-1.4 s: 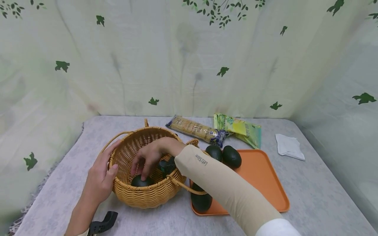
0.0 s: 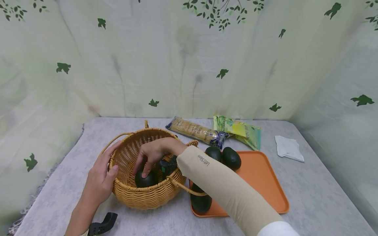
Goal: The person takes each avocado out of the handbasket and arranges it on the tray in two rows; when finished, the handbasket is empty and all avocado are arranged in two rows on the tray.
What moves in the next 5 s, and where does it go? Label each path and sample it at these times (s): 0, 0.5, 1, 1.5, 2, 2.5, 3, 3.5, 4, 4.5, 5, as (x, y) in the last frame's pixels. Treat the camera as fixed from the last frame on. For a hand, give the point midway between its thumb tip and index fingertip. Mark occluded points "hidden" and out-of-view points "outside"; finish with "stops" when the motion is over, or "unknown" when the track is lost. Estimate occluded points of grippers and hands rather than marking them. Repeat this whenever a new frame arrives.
dark green avocado: (146, 180) (145, 177) (140, 173) (141, 168) (144, 163) (149, 157) (157, 153) (167, 152) (180, 153) (195, 157) (208, 164)
right hand: (133, 175) (131, 172) (127, 165) (129, 159) (134, 154) (140, 147) (150, 143) (162, 141) (177, 142) (192, 146) (207, 152)

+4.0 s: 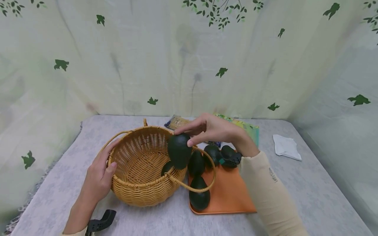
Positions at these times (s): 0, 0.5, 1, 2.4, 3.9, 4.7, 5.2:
dark green avocado: (180, 151) (194, 155) (206, 162) (227, 172) (216, 186) stops
right hand: (176, 140) (191, 144) (205, 151) (225, 163) (214, 174) stops

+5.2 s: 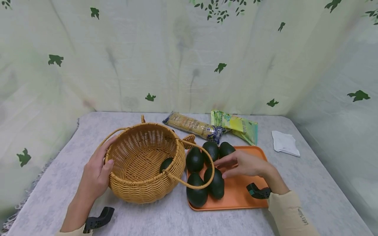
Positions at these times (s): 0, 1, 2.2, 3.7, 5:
dark green avocado: (215, 184) (224, 197) stops
right hand: (212, 171) (215, 172) (195, 137) (141, 141) (135, 152)

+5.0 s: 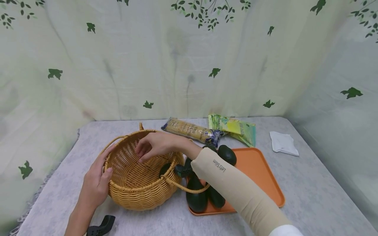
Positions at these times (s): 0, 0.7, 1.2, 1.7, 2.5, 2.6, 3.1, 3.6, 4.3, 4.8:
dark green avocado: (165, 171) (165, 171) (165, 171) (165, 171) (165, 171) (165, 171) (164, 172) (154, 178) (152, 181) (139, 179)
right hand: (133, 158) (133, 163) (136, 168) (126, 162) (137, 171) (137, 171) (139, 170) (133, 170) (136, 174) (131, 170)

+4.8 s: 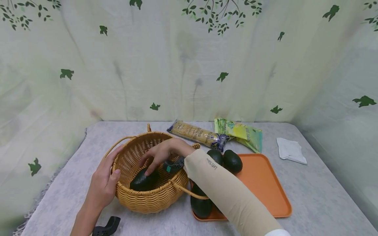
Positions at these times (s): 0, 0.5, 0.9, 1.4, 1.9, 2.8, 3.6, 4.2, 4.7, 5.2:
dark green avocado: (145, 180) (139, 179) (139, 179) (138, 177) (147, 184) (144, 184) (144, 184) (145, 173) (151, 162) (167, 154)
right hand: (137, 170) (137, 170) (138, 171) (135, 170) (138, 174) (140, 178) (138, 179) (141, 164) (150, 152) (169, 144)

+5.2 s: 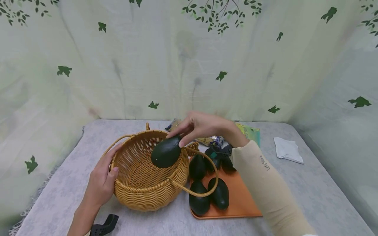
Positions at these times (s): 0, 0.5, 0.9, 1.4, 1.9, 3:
dark green avocado: (167, 152) (191, 158) (209, 163) (230, 176) (242, 187) (239, 194)
right hand: (168, 142) (193, 148) (212, 154) (231, 167) (241, 177) (233, 177)

